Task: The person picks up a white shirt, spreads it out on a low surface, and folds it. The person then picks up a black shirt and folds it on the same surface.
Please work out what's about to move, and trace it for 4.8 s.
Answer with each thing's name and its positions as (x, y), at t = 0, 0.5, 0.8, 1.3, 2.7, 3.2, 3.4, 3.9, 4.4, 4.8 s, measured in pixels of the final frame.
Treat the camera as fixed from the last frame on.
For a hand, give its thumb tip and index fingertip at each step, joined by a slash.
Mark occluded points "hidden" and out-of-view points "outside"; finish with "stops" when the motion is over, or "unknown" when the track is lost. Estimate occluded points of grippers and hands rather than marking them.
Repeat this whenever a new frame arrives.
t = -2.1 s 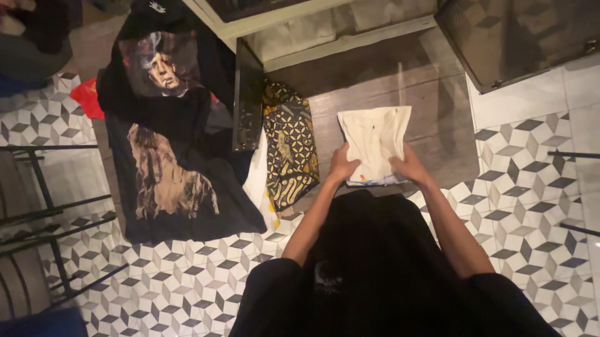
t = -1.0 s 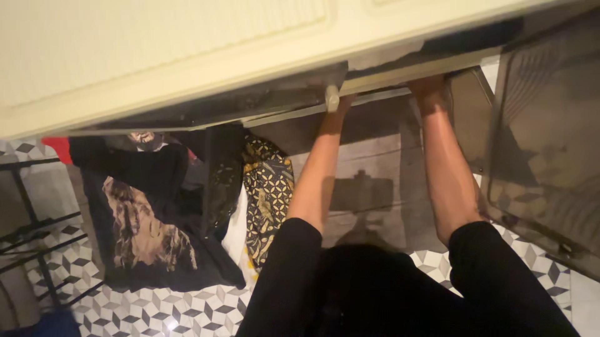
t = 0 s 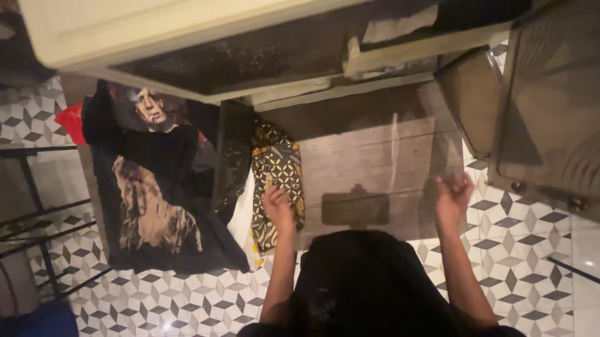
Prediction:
black Peaky Blinders T-shirt: (155, 117) (155, 117) (155, 117) (155, 117) (155, 117) (155, 117) (155, 117) (146, 132) (199, 157) (301, 199)
tinted cabinet door: (232, 154) (238, 151) (258, 146) (287, 123) (299, 77) stops
tinted cabinet door: (468, 103) (470, 102) (459, 112) (435, 92) (414, 62) stops
left hand: (286, 193)/(277, 184) (242, 199)/(224, 195) (289, 204)/(273, 192) (345, 169)/(327, 145) (273, 186)/(259, 176) (195, 192)/(161, 182) (184, 180)/(152, 177) (170, 179)/(168, 179) (263, 220)/(266, 224) (378, 260)/(368, 260)
right hand: (445, 180)/(466, 170) (505, 163)/(522, 152) (458, 172)/(470, 167) (386, 164)/(395, 145) (346, 175)/(345, 150) (297, 230)/(281, 208) (297, 225)/(281, 206) (299, 227)/(281, 207) (298, 216)/(294, 199) (341, 202)/(334, 202)

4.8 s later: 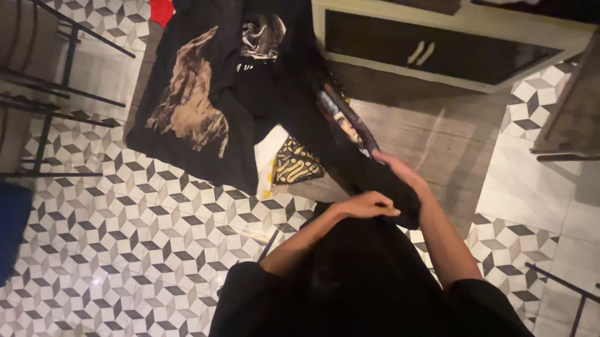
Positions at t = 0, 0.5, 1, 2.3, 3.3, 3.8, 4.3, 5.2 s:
black Peaky Blinders T-shirt: (345, 136) (405, 157) (413, 172) (412, 196) (417, 153) (419, 153) (425, 157) (421, 162)
left hand: (396, 210)/(384, 212) (356, 144)/(347, 135) (382, 158)/(362, 126) (362, 164)/(360, 156) (337, 185)/(330, 177) (356, 167)/(349, 145) (328, 180)/(328, 178) (325, 218)/(318, 217)
right hand: (380, 152)/(368, 156) (450, 198)/(458, 181) (453, 210)/(468, 198) (468, 225)/(480, 210) (448, 234)/(462, 220) (447, 189)/(465, 181) (482, 241)/(497, 252) (442, 216)/(472, 204)

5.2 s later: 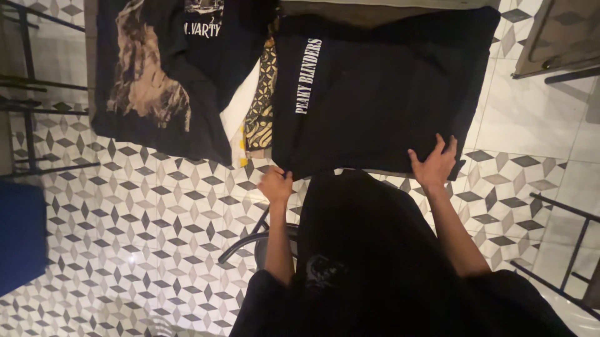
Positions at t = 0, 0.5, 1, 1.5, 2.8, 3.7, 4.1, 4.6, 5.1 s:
left hand: (288, 173)/(281, 172) (295, 73)/(281, 60) (310, 45)/(292, 19) (309, 83)/(296, 81) (303, 53)/(305, 46) (314, 53)/(301, 31) (318, 122)/(311, 99) (303, 142)/(287, 125) (280, 140)/(257, 129)
right hand: (411, 152)/(442, 134) (393, 88)/(404, 63) (372, 41)/(364, 28) (361, 83)/(368, 67) (355, 53)/(350, 41) (401, 94)/(438, 71) (394, 135)/(419, 115) (403, 152)/(426, 131) (410, 169)/(431, 153)

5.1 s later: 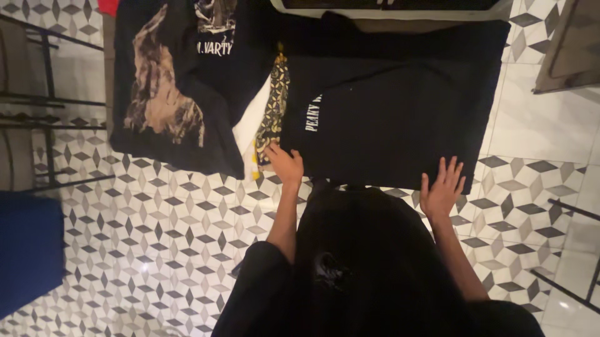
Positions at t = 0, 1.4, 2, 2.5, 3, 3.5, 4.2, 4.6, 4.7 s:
black Peaky Blinders T-shirt: (386, 105) (375, 85) (385, 87) (391, 78) (382, 77) (385, 83) (393, 70) (393, 75) (391, 77)
left hand: (294, 150)/(271, 140) (292, 89)/(285, 81) (307, 34)/(305, 19) (317, 12)/outside (313, 35)/(297, 10) (307, 16)/(304, 8) (333, 50)/(314, 29) (319, 65)/(299, 63) (317, 75)/(297, 70)
right hand: (422, 174)/(443, 158) (430, 157)/(441, 158) (468, 158)/(460, 162) (481, 191)/(496, 198) (450, 68)/(468, 45) (444, 38)/(446, 20) (416, 60)/(437, 37) (417, 65)/(436, 43) (417, 65)/(436, 43)

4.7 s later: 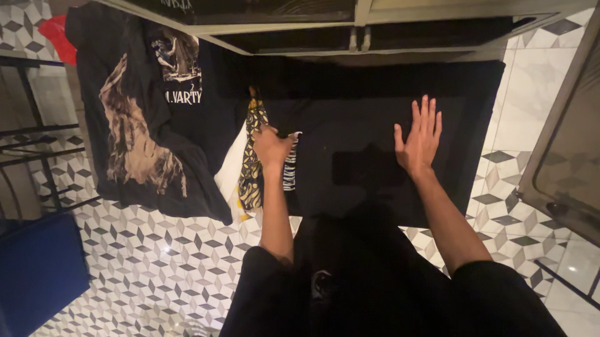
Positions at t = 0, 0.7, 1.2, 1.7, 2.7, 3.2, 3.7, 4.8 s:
black Peaky Blinders T-shirt: (371, 139) (374, 138) (374, 141) (374, 143) (374, 143) (374, 144) (367, 153) (368, 167)
left hand: (293, 134)/(271, 130) (282, 116)/(268, 115) (286, 77)/(258, 75) (278, 71)/(275, 66) (310, 113)/(292, 97) (293, 96)/(269, 79) (306, 171)/(290, 152) (276, 179)/(261, 171)
right hand: (397, 126)/(417, 102) (398, 125)/(418, 102) (398, 127)/(418, 104) (398, 127)/(417, 104) (429, 90)/(454, 64) (406, 129)/(433, 106) (400, 147)/(425, 123) (335, 225)/(371, 187)

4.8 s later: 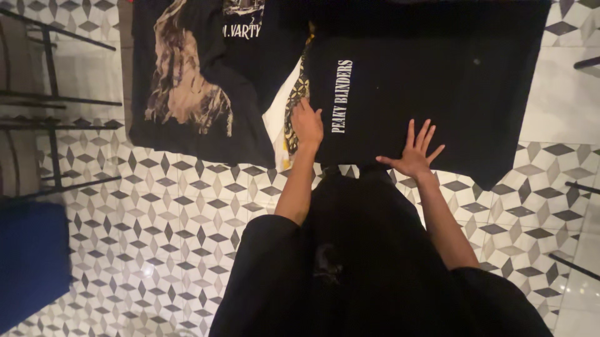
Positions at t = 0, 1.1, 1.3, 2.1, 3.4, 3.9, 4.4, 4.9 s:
black Peaky Blinders T-shirt: (417, 89) (417, 92) (416, 92) (412, 101) (409, 104) (408, 97) stops
left hand: (320, 110)/(306, 100) (334, 150)/(327, 141) (321, 152)/(316, 142) (333, 179)/(331, 170) (344, 171)/(336, 148) (339, 168)/(327, 133) (336, 154)/(344, 144) (342, 146)/(347, 131)
right hand: (377, 160)/(416, 119) (372, 156)/(415, 118) (373, 157)/(417, 118) (388, 181)/(392, 178) (376, 176)/(384, 171) (385, 185)/(395, 164) (393, 182)/(392, 167) (401, 149)/(400, 145)

